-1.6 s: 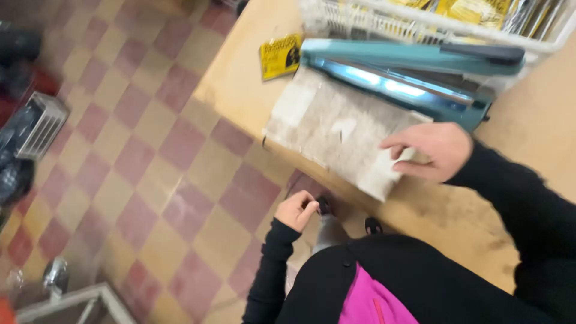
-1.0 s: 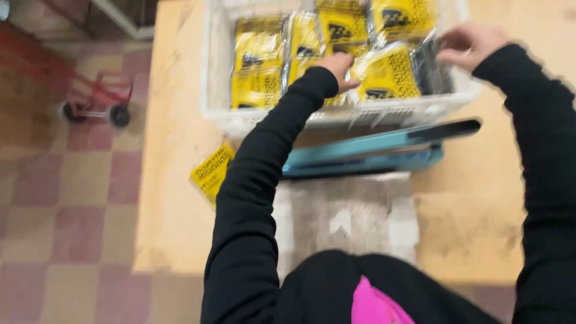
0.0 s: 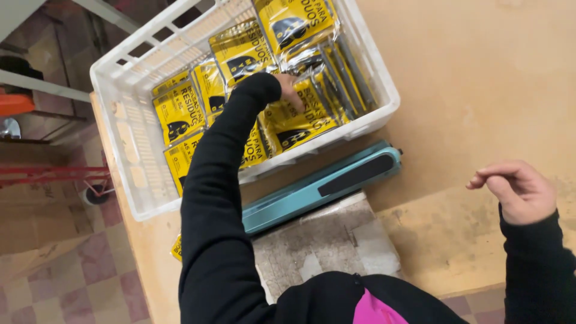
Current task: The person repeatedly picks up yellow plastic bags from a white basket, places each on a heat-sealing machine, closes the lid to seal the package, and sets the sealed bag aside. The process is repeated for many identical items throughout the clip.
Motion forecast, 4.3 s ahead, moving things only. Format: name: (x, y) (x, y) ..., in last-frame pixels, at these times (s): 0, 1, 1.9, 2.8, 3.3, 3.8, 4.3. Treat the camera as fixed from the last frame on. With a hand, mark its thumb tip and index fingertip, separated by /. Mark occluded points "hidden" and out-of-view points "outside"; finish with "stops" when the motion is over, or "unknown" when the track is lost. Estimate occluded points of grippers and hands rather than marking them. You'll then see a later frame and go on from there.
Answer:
small bunch of yellow packets: (301, 115) (123, 314) (207, 262) (187, 263) stops
small bunch of yellow packets: (347, 79) hidden hidden hidden (344, 87) (310, 67) (228, 264)
left hand: (301, 110)/(303, 98) (90, 276)/(75, 257) (209, 282)/(210, 287) (188, 227)/(163, 219) (341, 93)/(356, 83) (282, 85)/(268, 69) (258, 295)/(250, 289)
right hand: (493, 178)/(488, 178) (348, 272)/(340, 266) (255, 291)/(248, 271) (357, 257)/(350, 253) (418, 234)/(410, 230) (409, 222)/(400, 215) (274, 235)/(272, 222)

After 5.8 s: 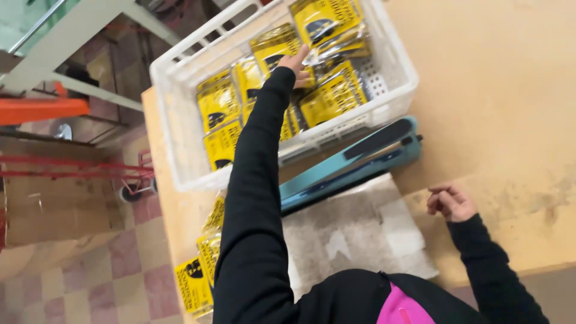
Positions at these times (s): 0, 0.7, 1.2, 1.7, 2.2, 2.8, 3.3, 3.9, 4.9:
thick bunch of yellow packets: (328, 25) (336, 29) (314, 39) outside outside (164, 218) (151, 213) stops
stack of yellow packets: hidden hidden hidden hidden hidden hidden hidden (254, 101) outside
left hand: (305, 45)/(299, 58) (320, 62)/(322, 69) (270, 22)/(276, 34) (164, 215)/(168, 223) (176, 275)/(202, 267) (186, 196)/(172, 192) (181, 180)/(153, 174) (268, 97)/(241, 79) (140, 230)/(131, 226)
right hand: (442, 191)/(434, 188) (448, 206)/(437, 201) (474, 210)/(459, 200) (300, 215)/(277, 191) (251, 302)/(241, 285) (209, 212)/(212, 194) (280, 260)/(272, 250) (317, 255)/(308, 245) (214, 262)/(200, 245)

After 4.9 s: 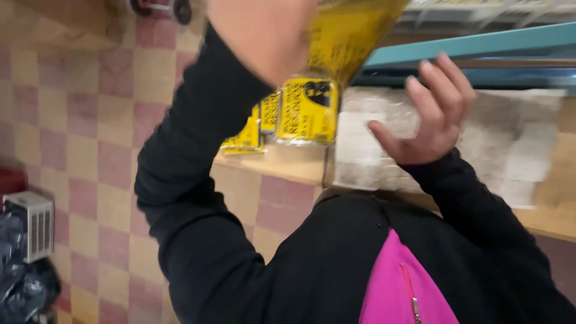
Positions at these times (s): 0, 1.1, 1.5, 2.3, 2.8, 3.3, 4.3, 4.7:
teal heat sealer lid: (481, 45) (481, 45) (481, 45) (481, 45) (481, 45) (481, 45) (481, 45) (467, 33)
stack of yellow packets: (351, 31) (302, 82) (288, 48) stops
yellow garbage bag packet: hidden hidden (333, 47) (384, 88) (410, 135) (415, 134) (428, 94) (425, 90)
left hand: (295, 25)/(296, 9) (290, 87)/(275, 63) (315, 36)/(296, 40) (338, 87)/(330, 87) (365, 109)/(367, 107) (389, 96)/(388, 94) (393, 59)/(383, 63) (383, 63)/(379, 68)
right hand: (370, 118)/(412, 83) (331, 86)/(354, 55) (340, 124)/(337, 95) (418, 89)/(432, 54) (465, 126)/(471, 119) (471, 97)/(475, 97) (468, 36)/(476, 40) (440, 12)/(460, 14)

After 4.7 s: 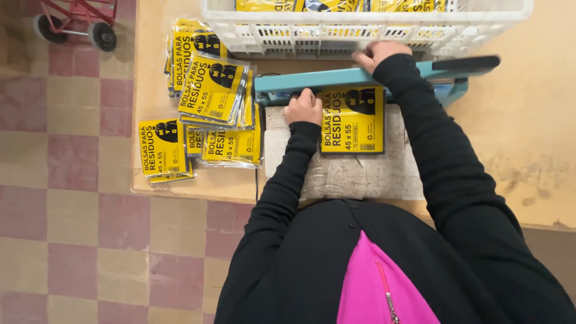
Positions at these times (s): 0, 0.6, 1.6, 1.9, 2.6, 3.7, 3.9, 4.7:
teal heat sealer lid: (378, 75) (377, 79) (388, 64) (396, 69) (455, 83) (455, 83) (455, 83) (390, 69)
yellow garbage bag packet: (353, 120) (360, 119) (360, 119) (360, 119) (371, 115) (493, 155) stops
yellow garbage bag packet: (212, 88) (212, 88) (208, 84) (226, 95) (247, 184) (355, 149) (351, 131) (353, 120)
left hand: (315, 98)/(312, 102) (321, 111)/(315, 117) (174, 58)/(169, 60) (186, 87)/(182, 84) (201, 187)/(201, 186) (319, 119)/(320, 115) (318, 101)/(310, 100) (320, 92)/(314, 95)
right hand: (355, 56)/(371, 57) (364, 57)/(377, 64) (366, 47)/(377, 55) (373, 43)/(382, 51) (391, 94)/(398, 93) (387, 129)/(384, 117) (380, 99)/(385, 93) (362, 55)/(373, 54)

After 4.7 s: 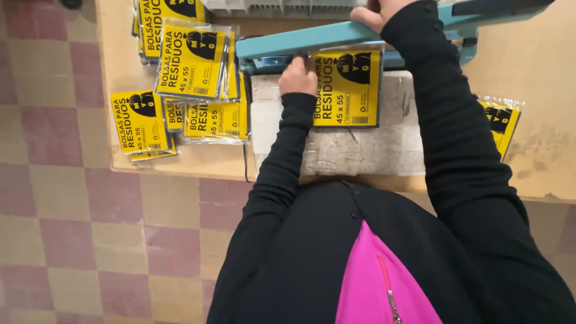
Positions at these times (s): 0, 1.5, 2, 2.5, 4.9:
teal heat sealer lid: (387, 27) (360, 35) (406, 19) stops
yellow garbage bag packet: (347, 88) (341, 80) (341, 80) (341, 80) (442, 116)
yellow garbage bag packet: (192, 63) (173, 58) (194, 91) (321, 126) (295, 120)
left hand: (310, 58)/(304, 61) (126, 36)/(120, 37) (152, 95)/(149, 90) (272, 126)/(275, 123) (269, 86)/(267, 80)
right hand: (356, 12)/(369, 11) (327, 25)/(346, 21) (385, 13)/(382, 22) (385, 54)/(398, 48) (469, 101)/(472, 100)

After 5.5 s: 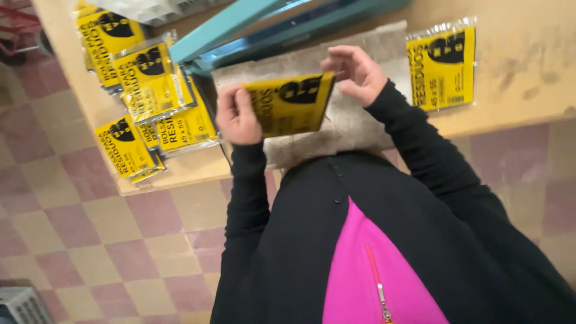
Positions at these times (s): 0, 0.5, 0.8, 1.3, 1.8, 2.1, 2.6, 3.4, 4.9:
teal heat sealer lid: (265, 5) (265, 5) (265, 5) (299, 15) (293, 11) (295, 11) (296, 14) outside outside
yellow garbage bag packet: (288, 104) (294, 72) (293, 76) (293, 73) (290, 72) (285, 73) (285, 73) (279, 51) (434, 60)
yellow garbage bag packet: (148, 81) (148, 81) (148, 81) (148, 81) (148, 81) (148, 81) (157, 88) (84, 97) (283, 66)
left hand: (241, 89)/(243, 88) (247, 54)/(240, 63) (248, 54)/(243, 65) (247, 57)/(244, 68) (245, 53)/(242, 69) (247, 61)/(241, 69) (122, 79)/(109, 85) (62, 111)/(52, 109) (238, 50)/(232, 53)
right hand: (339, 81)/(339, 52) (317, 14)/(323, 13) (277, 18)/(287, 16) outside outside outside outside (291, 33)/(311, 13) (310, 9)/(315, 10)

